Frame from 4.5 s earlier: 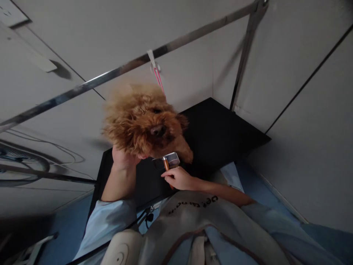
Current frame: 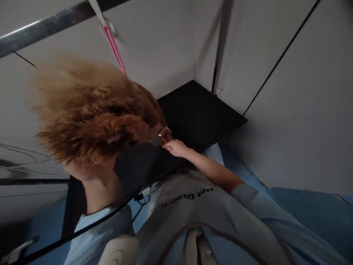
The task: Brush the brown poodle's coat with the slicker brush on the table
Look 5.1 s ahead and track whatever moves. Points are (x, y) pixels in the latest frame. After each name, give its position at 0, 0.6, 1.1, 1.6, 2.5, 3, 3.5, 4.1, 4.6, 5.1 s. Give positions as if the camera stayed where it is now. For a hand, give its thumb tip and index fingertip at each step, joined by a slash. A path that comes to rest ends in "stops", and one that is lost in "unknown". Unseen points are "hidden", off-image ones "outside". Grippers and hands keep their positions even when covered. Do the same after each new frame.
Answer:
slicker brush with orange handle: (162, 138) (169, 151) (167, 144) (167, 156) (169, 148) (166, 152) (167, 141) (155, 141) (161, 147) (145, 143)
brown poodle: (102, 114) (101, 119) (103, 116) (105, 113) hidden hidden (103, 111) (102, 121) (117, 114) (128, 109)
left hand: (68, 140)/(74, 113) (66, 152)/(81, 121) (60, 144)/(77, 116) (81, 136)/(93, 113) unknown
right hand: (168, 152)/(163, 153) (172, 156)/(168, 158) (167, 157)/(164, 157) (163, 161)/(162, 163) (164, 159)/(162, 159) (164, 158)/(161, 157) (169, 155)/(165, 155) (161, 151)/(154, 153) (163, 154)/(159, 155) (150, 150)/(148, 152)

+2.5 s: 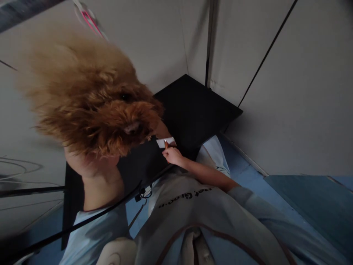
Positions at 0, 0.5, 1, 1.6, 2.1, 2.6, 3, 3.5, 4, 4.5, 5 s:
slicker brush with orange handle: (166, 144) (163, 148) (164, 137) (151, 136) (158, 143) (141, 138) (111, 100) (121, 100) (128, 111) (122, 81) (132, 105)
brown poodle: hidden hidden (88, 101) (89, 114) (106, 107) (119, 103) (109, 88) (117, 74) (122, 76) (131, 81) (132, 80)
right hand: (162, 155)/(160, 155) (162, 154)/(158, 154) (167, 150)/(163, 151) (157, 147)/(151, 149) (160, 149)/(157, 151) (146, 145)/(144, 148) (125, 122)/(117, 122) (125, 116)/(117, 116) (133, 123)/(125, 123) (131, 108)/(122, 105) (132, 112)/(122, 106)

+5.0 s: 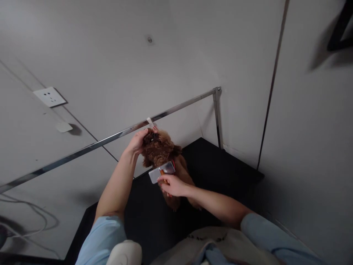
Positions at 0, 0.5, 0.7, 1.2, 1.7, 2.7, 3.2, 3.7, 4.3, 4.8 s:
slicker brush with orange handle: (162, 173) (163, 151) (165, 174) (165, 149) (166, 166) (166, 169) (164, 147) (165, 131) (169, 136) (176, 148)
brown poodle: (167, 160) (168, 156) (169, 155) (169, 153) (171, 154) (169, 158) stops
left hand: (150, 129)/(154, 132) (152, 122)/(158, 126) (154, 121)/(159, 125) (156, 123)/(161, 128) (164, 125)/(167, 131) unknown
right hand: (161, 179)/(155, 174) (162, 173)/(157, 166) (162, 178)/(157, 172) (163, 168)/(159, 162) (163, 172)/(159, 165) (163, 188)/(163, 176) (169, 151)/(167, 151) (163, 142)/(164, 139) (168, 144)/(168, 141) (176, 153)/(178, 154)

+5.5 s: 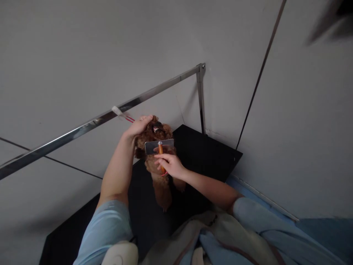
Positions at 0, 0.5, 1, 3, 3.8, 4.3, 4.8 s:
slicker brush with orange handle: (160, 148) (160, 157) (158, 164) (150, 147) (145, 143) (149, 151) (151, 171)
brown poodle: (159, 158) (157, 160) (157, 158) (158, 160) (154, 154) (154, 153) (150, 150)
left hand: (156, 117)/(156, 125) (156, 118)/(159, 126) (155, 117)/(158, 125) (140, 116)/(144, 122) (132, 114)/(135, 118) (130, 116)/(132, 118) (129, 118)/(129, 118)
right hand: (159, 167)/(154, 163) (159, 168)/(156, 152) (160, 175)/(154, 162) (153, 164)/(147, 146) (148, 164)/(140, 146) (151, 169)/(143, 154) (150, 174)/(142, 160)

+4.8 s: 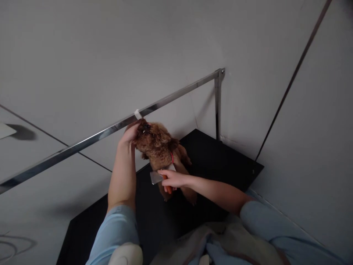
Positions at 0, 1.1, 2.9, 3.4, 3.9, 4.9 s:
slicker brush with orange handle: (163, 174) (157, 153) (168, 163) (176, 153) (168, 165) (167, 157)
brown poodle: (163, 155) (167, 154) hidden (176, 155) (175, 152) (169, 154)
left hand: (146, 122)/(146, 122) (143, 125)/(149, 131) unknown
right hand: (162, 178)/(156, 163) (160, 168)/(152, 154) (166, 170)/(163, 158) (173, 169)/(169, 154) (170, 167)/(166, 151) (167, 167)/(162, 154)

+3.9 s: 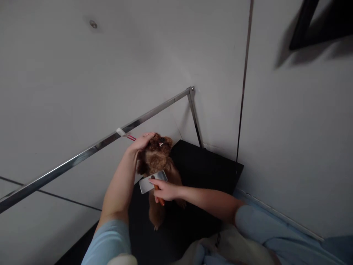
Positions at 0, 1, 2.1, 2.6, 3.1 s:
slicker brush with orange handle: (153, 183) (152, 174) (142, 184) (150, 167) (150, 185)
brown poodle: (159, 168) (153, 171) hidden (150, 168) (152, 169)
left hand: (158, 133)/(158, 139) (150, 139)/(152, 144) unknown
right hand: (155, 184)/(150, 169) (153, 185)/(146, 172) (145, 186)/(135, 177) (149, 181)/(144, 165) (151, 190)/(145, 179)

